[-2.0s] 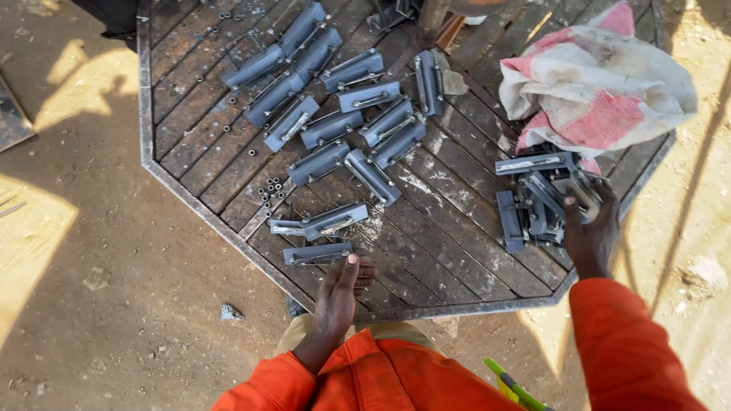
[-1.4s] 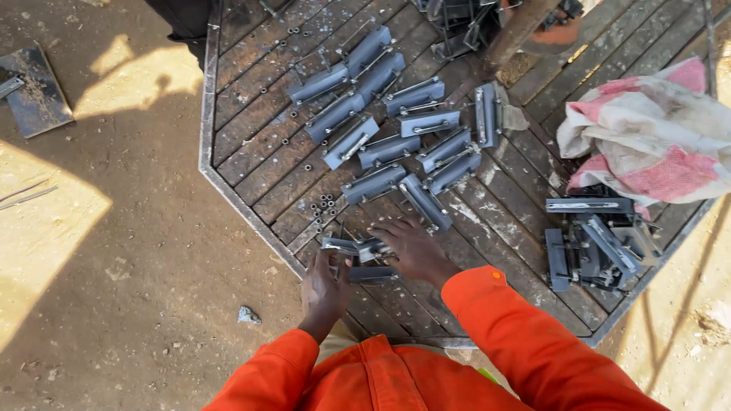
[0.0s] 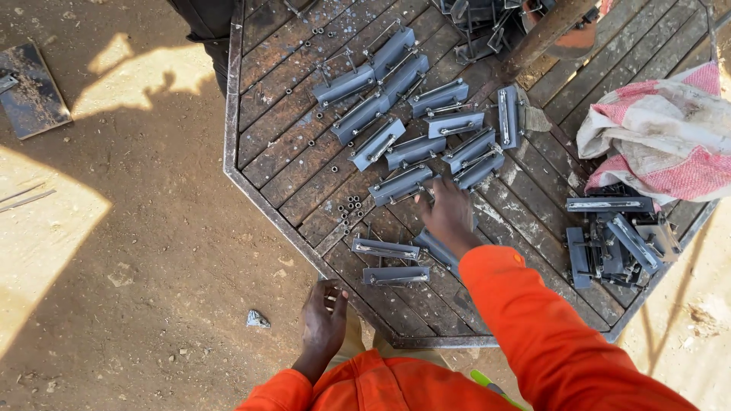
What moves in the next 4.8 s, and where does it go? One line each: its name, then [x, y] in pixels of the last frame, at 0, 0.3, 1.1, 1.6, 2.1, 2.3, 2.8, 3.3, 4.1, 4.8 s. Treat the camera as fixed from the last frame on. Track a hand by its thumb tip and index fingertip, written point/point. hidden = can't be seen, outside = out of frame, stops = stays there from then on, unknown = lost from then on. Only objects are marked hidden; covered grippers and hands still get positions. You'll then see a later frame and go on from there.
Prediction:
grey metal bracket with two bolts: [456, 123] [454, 124] [463, 101] [398, 247] [351, 296] [329, 303] [307, 317] [299, 315] [298, 317] [306, 296]
left hand: [344, 291]/[340, 286] [319, 302]/[315, 296] [335, 288]/[332, 281] [347, 236]/[365, 230] [317, 280]/[354, 264] [291, 286]/[345, 275] [272, 301]/[315, 300] [267, 295]/[309, 298] [267, 297]/[304, 298] [298, 282]/[306, 274]
right hand: [421, 196]/[425, 187] [444, 143]/[454, 126] [450, 118]/[458, 102] [422, 206]/[379, 237] [349, 255]/[336, 262] [350, 233]/[359, 235] [364, 207]/[352, 196] [365, 210]/[355, 205] [349, 196]/[349, 189] [348, 192]/[356, 197]

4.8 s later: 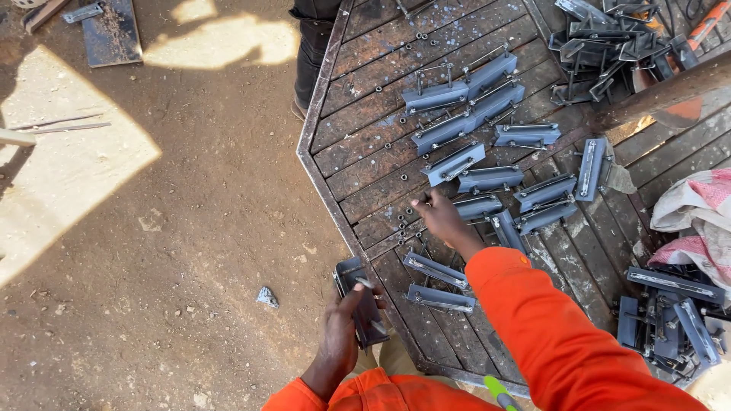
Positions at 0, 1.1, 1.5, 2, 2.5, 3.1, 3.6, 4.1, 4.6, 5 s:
grey metal bracket with two bolts: [361, 301] [334, 275] [360, 275] [407, 306] [472, 355] [493, 375] [472, 363] [438, 348] [412, 326] [424, 324]
small steel nuts: [417, 203] [401, 223] [411, 272] [454, 298] [493, 331] [545, 375] [518, 368] [500, 372] [484, 375] [487, 366]
left hand: [359, 286]/[365, 279] [354, 270]/[344, 280] [383, 272]/[365, 275] [435, 301]/[404, 289] [501, 355]/[465, 324] [534, 385]/[492, 340] [510, 368]/[478, 347] [475, 358]/[446, 329] [444, 326]/[413, 301] [472, 364]/[426, 309]
right hand: [413, 204]/[419, 210] [399, 225]/[402, 218] [409, 280]/[407, 264] [454, 309]/[449, 290] [544, 321]/[497, 349] [551, 397]/[534, 367] [524, 344]/[522, 399] [489, 378]/[492, 365] [485, 363]/[471, 330] [493, 350]/[484, 334]

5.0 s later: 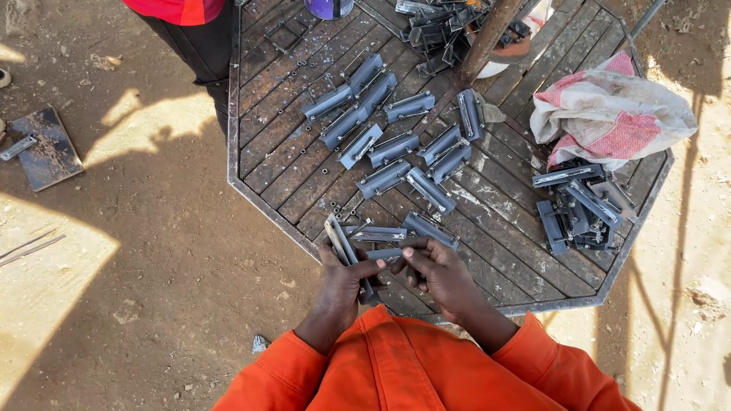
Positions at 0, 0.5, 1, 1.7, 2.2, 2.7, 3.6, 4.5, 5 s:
grey metal bracket with two bolts: [345, 251] [353, 231] [367, 225] [363, 224] [367, 223] [358, 222] [358, 226] [383, 247] [389, 233]
small steel nuts: [406, 265] [402, 252] hidden hidden hidden hidden hidden [410, 232] [417, 232]
left hand: [388, 263]/[349, 244] [395, 250]/[340, 214] [401, 247]/[350, 197] [400, 247]/[350, 203] [399, 246]/[354, 203] [390, 243]/[346, 207] [391, 245]/[352, 212] [377, 219]/[366, 217] [390, 207]/[399, 213]
right hand: [407, 252]/[401, 247] [409, 256]/[394, 244] [413, 235]/[406, 271] [409, 248]/[403, 249] [421, 232]/[405, 249] [401, 250]/[404, 253] [415, 230]/[417, 264] [416, 232]/[407, 219] [430, 226]/[415, 212]

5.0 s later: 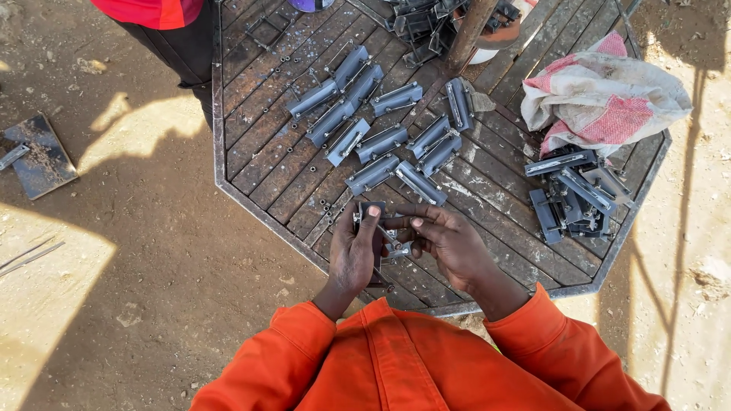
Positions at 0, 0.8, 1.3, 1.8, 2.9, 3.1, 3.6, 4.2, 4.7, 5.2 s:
grey metal bracket with two bolts: [372, 234] [388, 235] [397, 236] [399, 238] [393, 234] [397, 231] [398, 228] [401, 231] [391, 250] [371, 254]
small steel nuts: [401, 231] [413, 231] [416, 228] [418, 231] hidden hidden hidden hidden hidden hidden
left hand: [372, 208]/[383, 213] [393, 216]/[393, 231] [404, 219]/[403, 230] [404, 221]/[408, 229] [396, 222]/[402, 227] [403, 220]/[408, 225] [397, 217]/[407, 210] [403, 218]/[412, 215] [371, 208]/[392, 212] [349, 223]/[357, 224]
right hand: [414, 225]/[400, 211] [417, 233]/[407, 217] [417, 234]/[414, 216] [416, 238]/[418, 220] [415, 223]/[412, 244] [421, 222]/[417, 252] [423, 219]/[416, 238] [427, 208]/[426, 244] [449, 205]/[440, 224] [436, 246]/[422, 233]

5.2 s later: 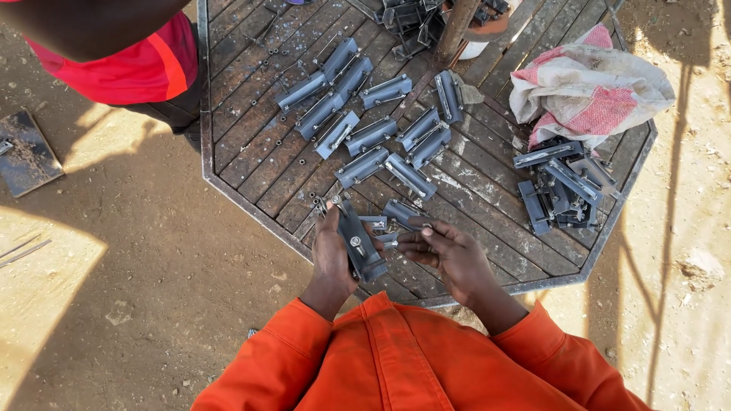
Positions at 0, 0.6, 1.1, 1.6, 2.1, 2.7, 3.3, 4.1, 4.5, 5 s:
grey metal bracket with two bolts: [360, 242] [355, 239] [364, 238] [376, 233] [368, 230] [359, 228] [359, 226] [357, 227] [360, 228] [366, 229]
left hand: [337, 212]/[346, 213] [325, 209]/[331, 207] [335, 200]/[347, 200] [356, 192]/[365, 187] [344, 190]/[353, 181] [337, 189]/[343, 184] [335, 188]/[344, 184] [332, 190]/[342, 190] [337, 190]/[347, 193] [340, 191]/[352, 194]
right hand: [424, 233]/[410, 221] [390, 258]/[379, 245] [399, 267]/[393, 259] [400, 254]/[407, 271] [401, 259]/[401, 256] [392, 263]/[385, 256] [390, 256]/[384, 263] [388, 251]/[385, 255] [387, 256]/[391, 246] [398, 263]/[397, 255]

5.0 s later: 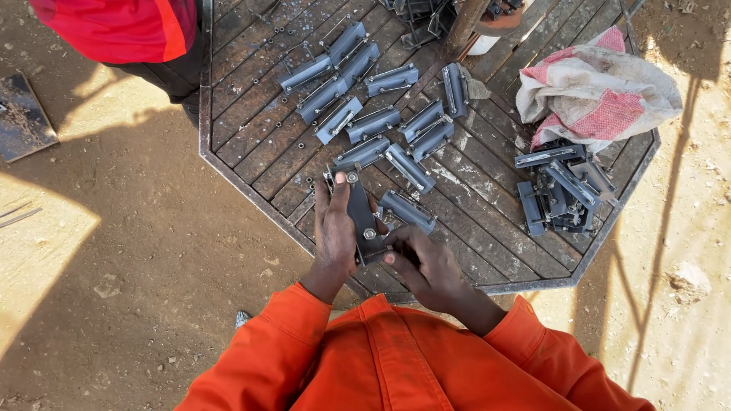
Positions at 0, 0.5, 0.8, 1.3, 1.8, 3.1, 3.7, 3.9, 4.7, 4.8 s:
grey metal bracket with two bolts: [360, 217] [378, 222] [388, 220] [467, 223] [521, 194] [497, 195] stops
grey metal bracket with two bolts: [409, 168] [409, 168] [409, 168] [409, 168] [409, 168] [409, 168] [405, 166] [404, 163] [340, 234] [323, 236]
left hand: [336, 176]/[348, 180] [357, 188]/[358, 178] [367, 188]/[351, 185] [463, 185]/[438, 178] [422, 218]/[422, 218] [364, 226]/[382, 233] [356, 233]/[375, 245] [354, 238]/[371, 245] [306, 223]/[353, 217] [290, 227]/[342, 227]
right hand: [390, 254]/[389, 246] [409, 240]/[402, 256] [409, 254]/[407, 254] [468, 215]/[436, 227] [503, 205]/[518, 194] [404, 214]/[407, 199] [403, 185]/[423, 160] [409, 181]/[425, 166] [359, 233]/[343, 259] [341, 249]/[339, 263]

